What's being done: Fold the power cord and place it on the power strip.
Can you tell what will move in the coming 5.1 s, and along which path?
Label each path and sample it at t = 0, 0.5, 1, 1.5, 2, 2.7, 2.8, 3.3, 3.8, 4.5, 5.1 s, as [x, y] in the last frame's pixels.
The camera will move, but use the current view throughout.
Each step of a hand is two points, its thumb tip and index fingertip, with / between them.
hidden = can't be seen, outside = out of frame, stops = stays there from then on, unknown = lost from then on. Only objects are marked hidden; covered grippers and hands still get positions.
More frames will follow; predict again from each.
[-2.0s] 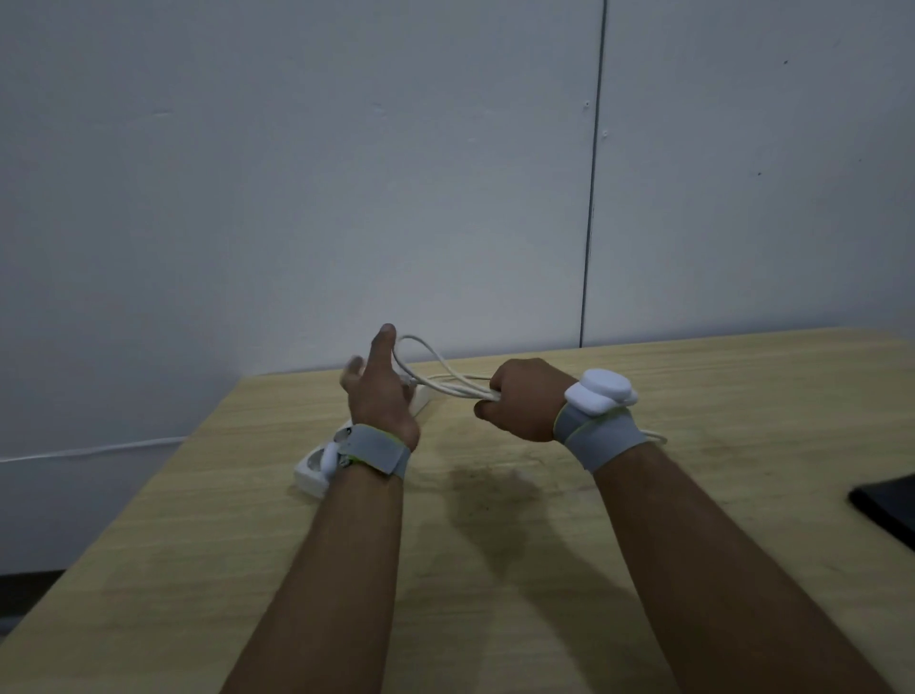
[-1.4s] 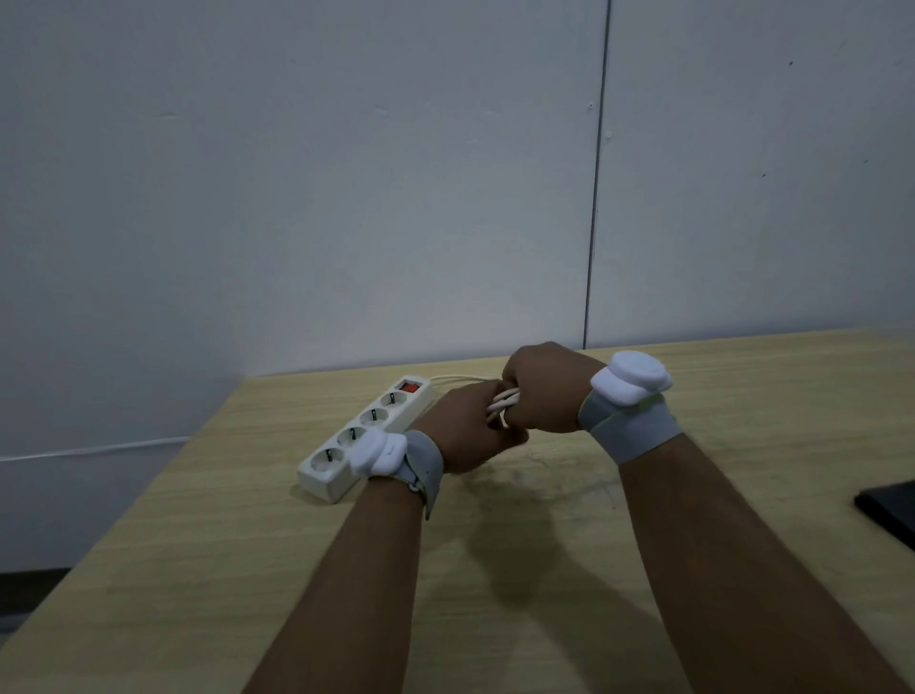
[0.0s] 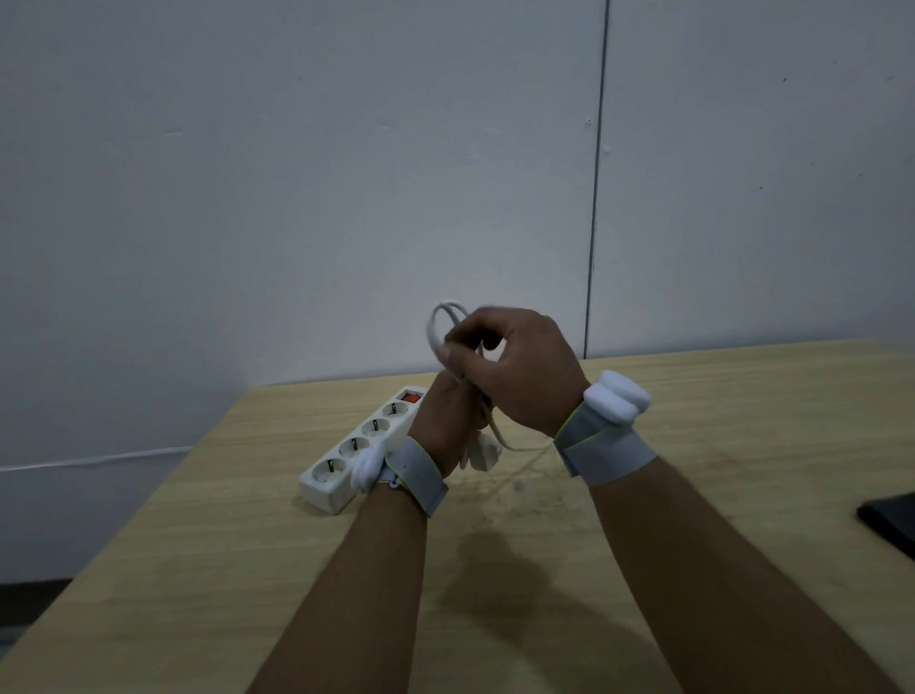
white power cord: [460, 369] [398, 372] [411, 368] [356, 383] [497, 427] [475, 407] [475, 406] [470, 390] [496, 400] [515, 380] [486, 365]
left hand: [479, 369]/[489, 388] [412, 324]/[424, 362] [430, 329]/[443, 371] [359, 324]/[356, 368] [544, 429]/[522, 456] [513, 423]/[516, 431] [507, 418]/[513, 426] [494, 406]/[464, 421] [516, 429]/[481, 451] [554, 413]/[527, 398] [499, 372]/[482, 416]
right hand: [444, 348]/[447, 339] [433, 462]/[452, 441] [446, 441]/[456, 435] [484, 424]/[485, 417] [526, 400]/[512, 394] [505, 399]/[492, 400] [502, 399]/[489, 397] [505, 403]/[498, 364] [534, 378]/[511, 365] [503, 336]/[511, 311] [473, 331]/[494, 306]

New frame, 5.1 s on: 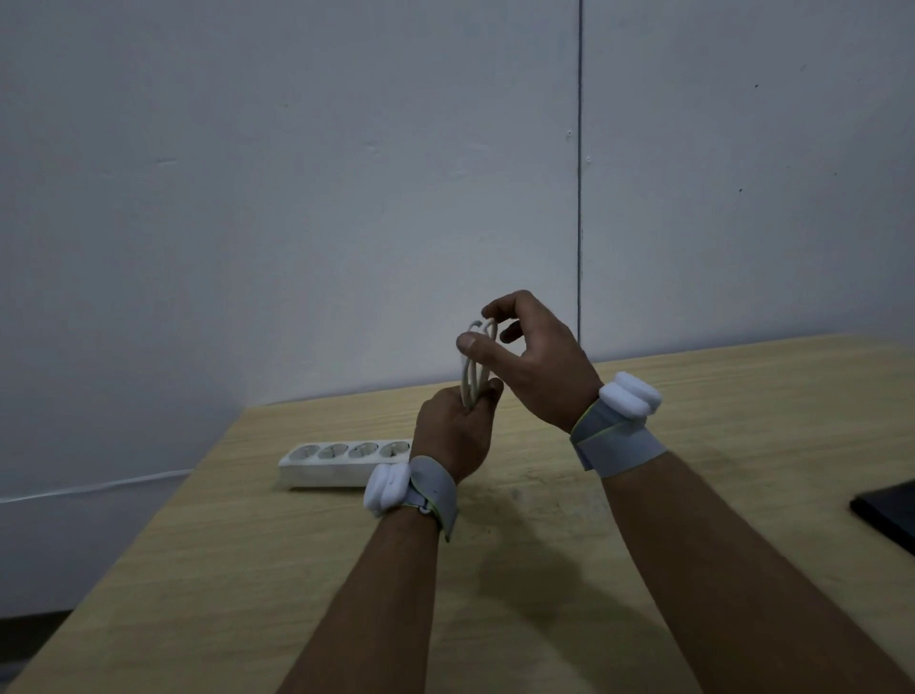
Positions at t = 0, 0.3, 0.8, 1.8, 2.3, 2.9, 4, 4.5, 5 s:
white power cord: [476, 375] [482, 375] [508, 394] [435, 376] [444, 403] [408, 460] [415, 537] [408, 517] [453, 535]
white power strip with red switch: [365, 462] [365, 462] [365, 462] [367, 468] [380, 475] [443, 481] [401, 507] [444, 506] [472, 510]
left hand: [490, 381]/[476, 425] [491, 401]/[490, 428] [527, 427]/[518, 452] [475, 384]/[455, 426] [482, 415]/[461, 455] [426, 495]/[385, 515] [415, 564]/[406, 528] [381, 540]/[378, 522] [401, 540]/[403, 511]
right hand: [460, 343]/[480, 318] [450, 358]/[469, 341] [471, 354]/[510, 368] [454, 431]/[453, 470] [464, 471]/[465, 485] [496, 403]/[483, 405] [421, 540]/[400, 470] [408, 531]/[422, 477] [416, 546]/[447, 491]

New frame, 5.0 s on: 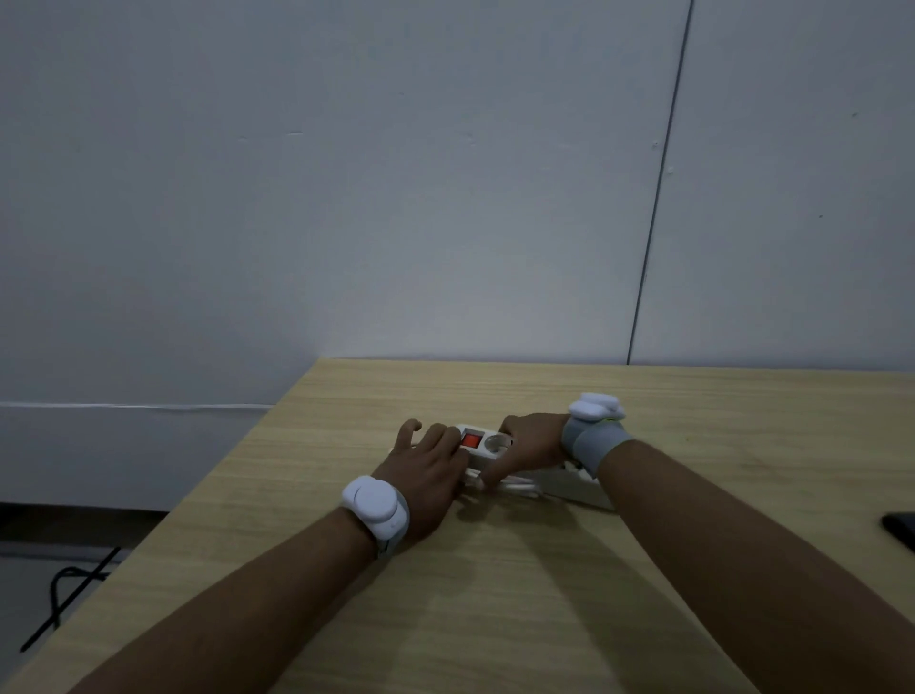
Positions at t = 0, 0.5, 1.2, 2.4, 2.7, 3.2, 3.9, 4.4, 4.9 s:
white power cord: [503, 485] [484, 465] [518, 437] [866, 405] outside outside [901, 389] stops
white power strip with red switch: [529, 461] [520, 455] [565, 439] outside outside outside outside outside outside
left hand: [458, 481]/[461, 459] [475, 476]/[476, 431] [496, 437]/[458, 397] [838, 493]/[784, 435] [890, 482]/[827, 426] outside/[858, 412] outside/[866, 412] stops
right hand: [474, 484]/[500, 450] [492, 482]/[505, 457] [541, 460]/[566, 430] [900, 444]/outside outside outside [884, 401]/outside [887, 393]/outside [890, 381]/outside

